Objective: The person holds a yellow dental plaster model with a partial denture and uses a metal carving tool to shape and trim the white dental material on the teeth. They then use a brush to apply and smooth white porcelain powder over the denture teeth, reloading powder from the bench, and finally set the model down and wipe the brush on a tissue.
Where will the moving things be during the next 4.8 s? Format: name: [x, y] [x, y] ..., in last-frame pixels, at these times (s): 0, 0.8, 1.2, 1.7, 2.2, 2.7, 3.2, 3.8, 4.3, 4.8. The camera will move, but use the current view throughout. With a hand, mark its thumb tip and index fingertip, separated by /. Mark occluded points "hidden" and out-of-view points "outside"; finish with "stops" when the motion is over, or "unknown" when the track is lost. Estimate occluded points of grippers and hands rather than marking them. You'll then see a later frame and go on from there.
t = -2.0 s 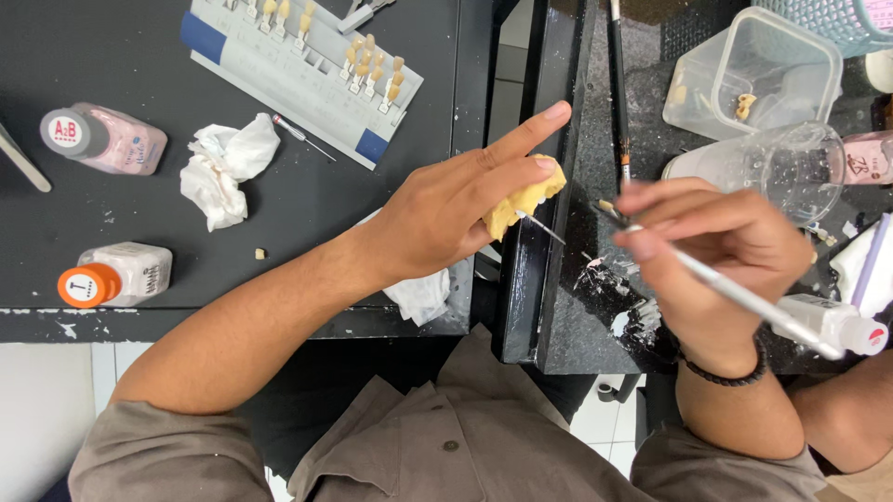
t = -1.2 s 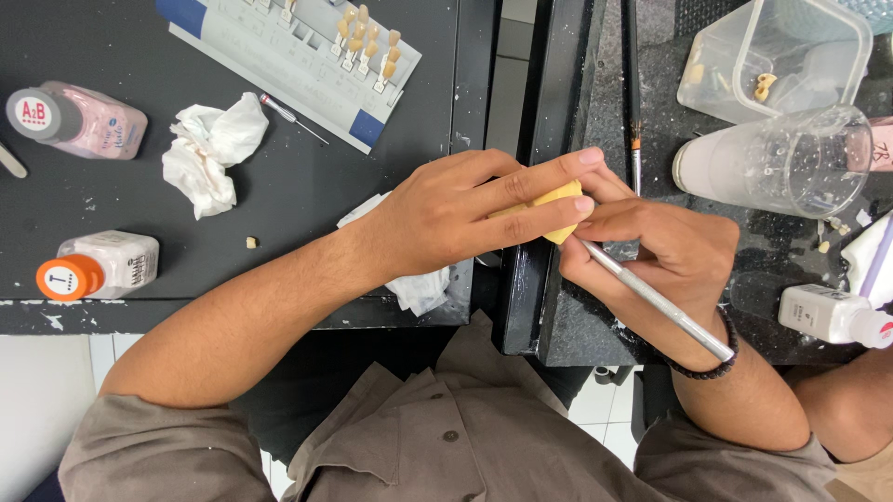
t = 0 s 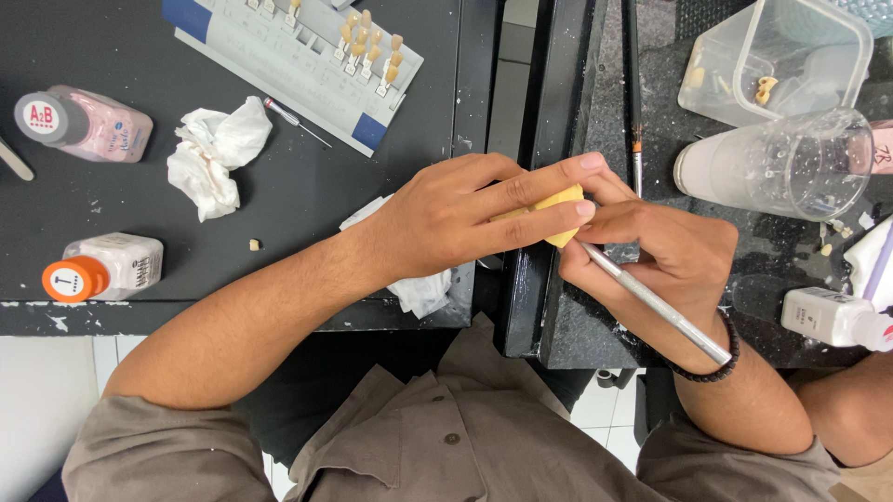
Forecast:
yellow dental plaster model: [558, 215] [558, 211] [554, 209] [556, 212] [555, 213] [554, 209] [552, 206] [548, 206] [553, 258] [540, 218]
metal carving knife: [646, 294] [664, 298] [669, 292] [652, 296] [650, 295] [648, 296] [647, 297] [657, 307] [725, 279] [701, 302]
left hand: [525, 219]/[567, 211] [525, 215]/[569, 204] [519, 218]/[559, 196] [523, 219]/[565, 205] [530, 218]/[572, 201] [528, 220]/[569, 201] [528, 219]/[567, 198] [521, 214]/[558, 199] [535, 234]/[574, 232] [534, 224]/[549, 183]
right hand: [561, 232]/[581, 227] [579, 236]/[599, 239] [582, 236]/[603, 233] [561, 231]/[587, 225] [561, 231]/[586, 223] [559, 229]/[586, 228] [560, 228]/[586, 226] [581, 236]/[608, 238] [652, 211]/[678, 218] [617, 246]/[644, 246]

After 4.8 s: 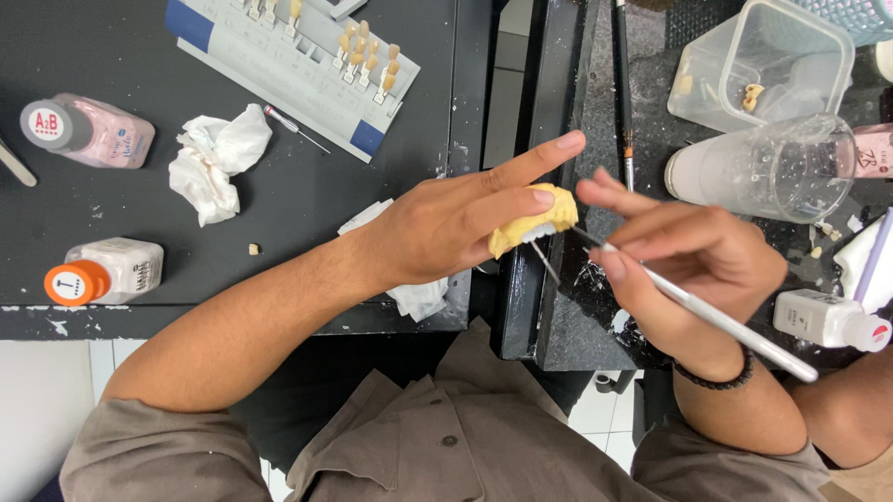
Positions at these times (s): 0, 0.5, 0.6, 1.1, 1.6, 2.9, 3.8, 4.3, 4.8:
yellow dental plaster model: [534, 222] [532, 215] [533, 215] [540, 215] [541, 215] [538, 214] [532, 297] [522, 201] [510, 181]
metal carving knife: [692, 303] [648, 312] [641, 313] [635, 313] [633, 312] [634, 317] [733, 301] [734, 275] [690, 230]
left hand: [529, 228]/[542, 188] [528, 223]/[542, 185] [523, 214]/[547, 185] [524, 218]/[552, 198] [523, 224]/[550, 200] [522, 221]/[549, 198] [513, 314]/[532, 266] [524, 268]/[521, 137] [512, 245]/[521, 121]
right hand: [610, 249]/[636, 249] [571, 244]/[599, 244] [566, 245]/[596, 246] [554, 240]/[585, 238] [556, 241]/[586, 242] [555, 244]/[584, 247] [675, 234]/[700, 245] [681, 207]/[700, 219] [635, 173]/[648, 183]

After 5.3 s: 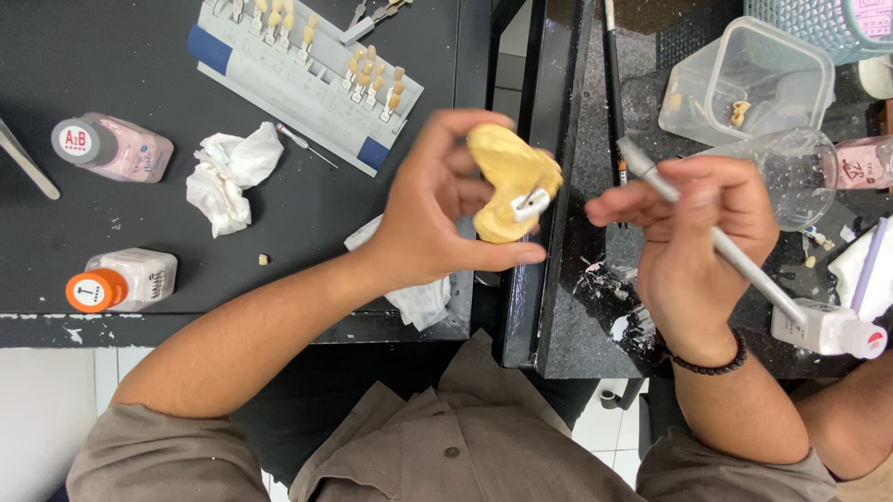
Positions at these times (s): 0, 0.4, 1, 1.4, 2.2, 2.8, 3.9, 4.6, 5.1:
yellow dental plaster model: [515, 183] [481, 210] [506, 196] [509, 260] [527, 263] [534, 214] [504, 118] [536, 160] [499, 135]
metal carving knife: [713, 233] [579, 258] [591, 261] [609, 264] [651, 254] [658, 219] [722, 222] [747, 238] [747, 238]
black-handled brush: [614, 92] [614, 92] [614, 92] [614, 92] [614, 92] [614, 92] [614, 92] [618, 69] outside
left hand: [529, 258]/[505, 130] [525, 228]/[460, 176] [537, 232]/[495, 144] [488, 253]/[481, 225] [525, 300]/[509, 177] [523, 291]/[559, 159] [528, 183]/[532, 52] [524, 182]/[549, 134] [525, 187]/[508, 77]
right hand: [694, 189]/[676, 180] [505, 283]/[516, 199] [528, 243]/[536, 214] [546, 248]/[543, 212] [580, 242]/[590, 214] [584, 203]/[606, 169] [749, 196]/[755, 158] [609, 126]/[633, 119] [814, 216]/[835, 219]

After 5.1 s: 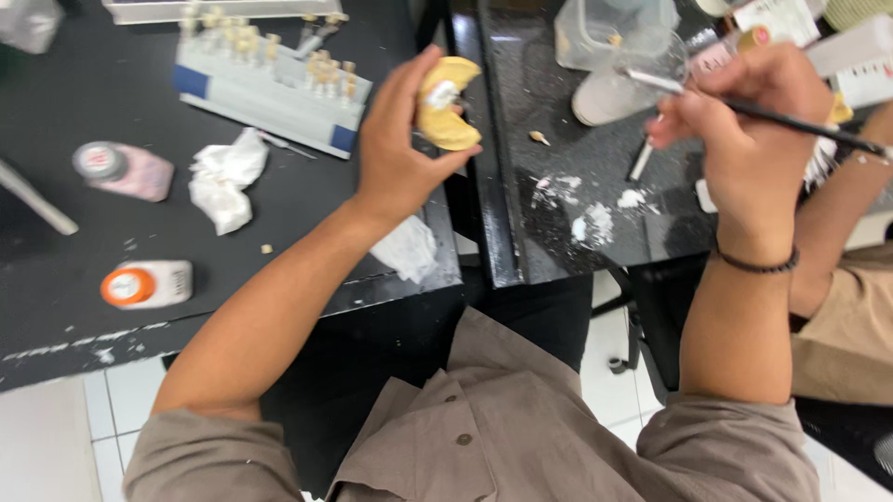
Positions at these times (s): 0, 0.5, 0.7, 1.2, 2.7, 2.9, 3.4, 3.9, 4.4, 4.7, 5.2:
yellow dental plaster model: [444, 105] [426, 116] [428, 119] [420, 110] [427, 123] [427, 123] [426, 123] [426, 122] [430, 125] [443, 149] [469, 198]
black-handled brush: [760, 113] [825, 116] [723, 51] [793, 206] [704, 268] [703, 272] [719, 268] [717, 265] [720, 261] [732, 214] [612, 195]
left hand: [477, 147]/[438, 51] [466, 156]/[427, 58] [463, 161]/[430, 65] [459, 149]/[412, 58] [463, 164]/[426, 72] [463, 163]/[426, 72] [463, 165]/[426, 73] [462, 162]/[424, 72] [468, 169]/[433, 69] [488, 210]/[455, 98] [514, 268]/[488, 141]
right hand: [697, 96]/[711, 93] [762, 97]/[768, 103] [671, 47]/[682, 61] [758, 169]/[759, 170] [650, 237]/[659, 230] [646, 238]/[658, 233] [664, 235]/[672, 235] [661, 230]/[669, 230] [676, 229]/[683, 227] [673, 192]/[675, 183] [533, 202]/[556, 171]

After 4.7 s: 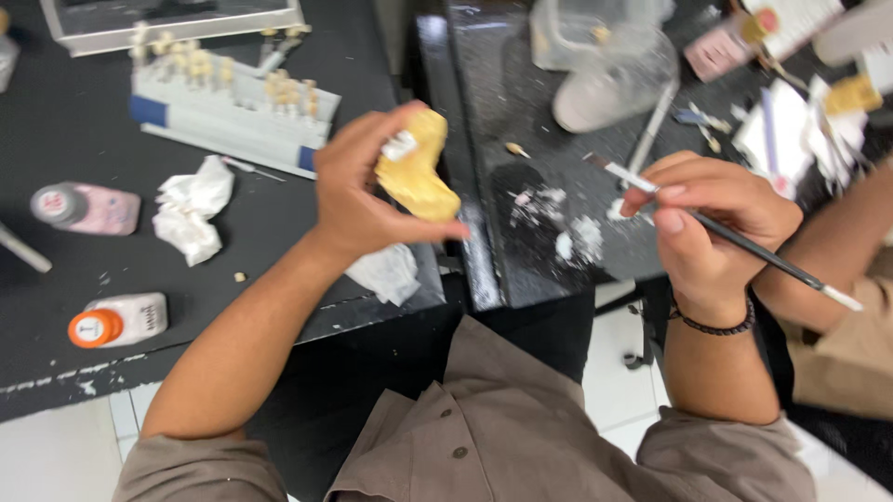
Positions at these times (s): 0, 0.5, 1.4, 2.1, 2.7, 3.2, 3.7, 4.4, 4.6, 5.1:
yellow dental plaster model: [414, 166] [438, 221] [464, 226] [464, 226] [468, 236] stops
black-handled brush: [723, 233] [589, 236] [588, 238] [588, 240] [619, 209] [619, 206] [617, 205] [617, 208] [616, 210] [612, 222]
left hand: [466, 226]/[422, 111] [487, 294]/[454, 160] [502, 278]/[478, 187] [501, 280]/[480, 188] [498, 295]/[487, 188] [499, 291]/[490, 189] [502, 290]/[491, 188] [500, 294]/[491, 188] [501, 295]/[491, 193] [497, 291]/[482, 206]
right hand: [662, 205]/[664, 194] [504, 224]/[522, 195] [519, 215]/[534, 197] [515, 218]/[535, 198] [565, 205]/[579, 184] [556, 197]/[569, 189] [555, 197]/[567, 186] [557, 201]/[566, 188] [557, 206]/[567, 189] [541, 205]/[557, 196]

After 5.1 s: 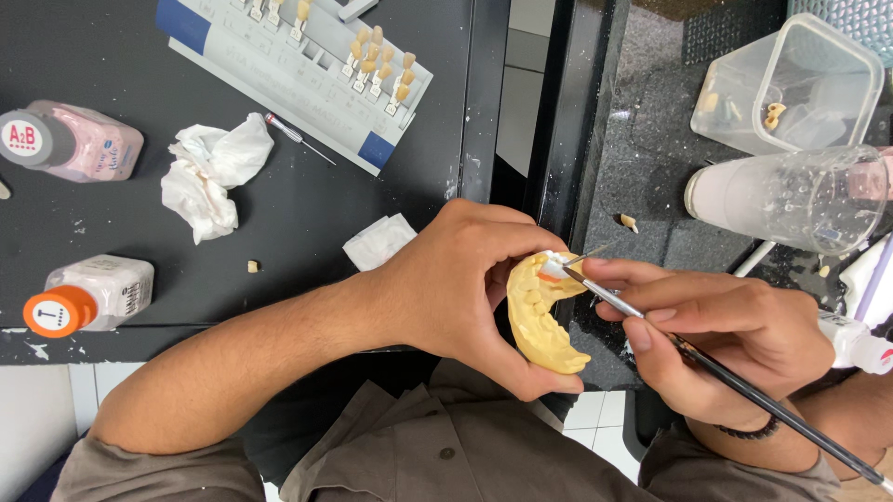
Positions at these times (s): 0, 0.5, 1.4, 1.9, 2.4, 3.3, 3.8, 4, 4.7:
yellow dental plaster model: [539, 311] [540, 311] [538, 327] stops
black-handled brush: [726, 376] [731, 374] [753, 338] [753, 327] [746, 328] [743, 325] [743, 330] stops
left hand: [556, 392]/[562, 276] [555, 394]/[559, 286] [537, 408]/[546, 337] [540, 412]/[532, 326] [536, 418]/[534, 325] [538, 419]/[546, 320] stops
right hand: [637, 310]/[664, 311] [641, 312]/[666, 309] [684, 303]/[700, 319] [676, 297]/[689, 306] [657, 299]/[680, 308] [650, 298]/[677, 310] stops

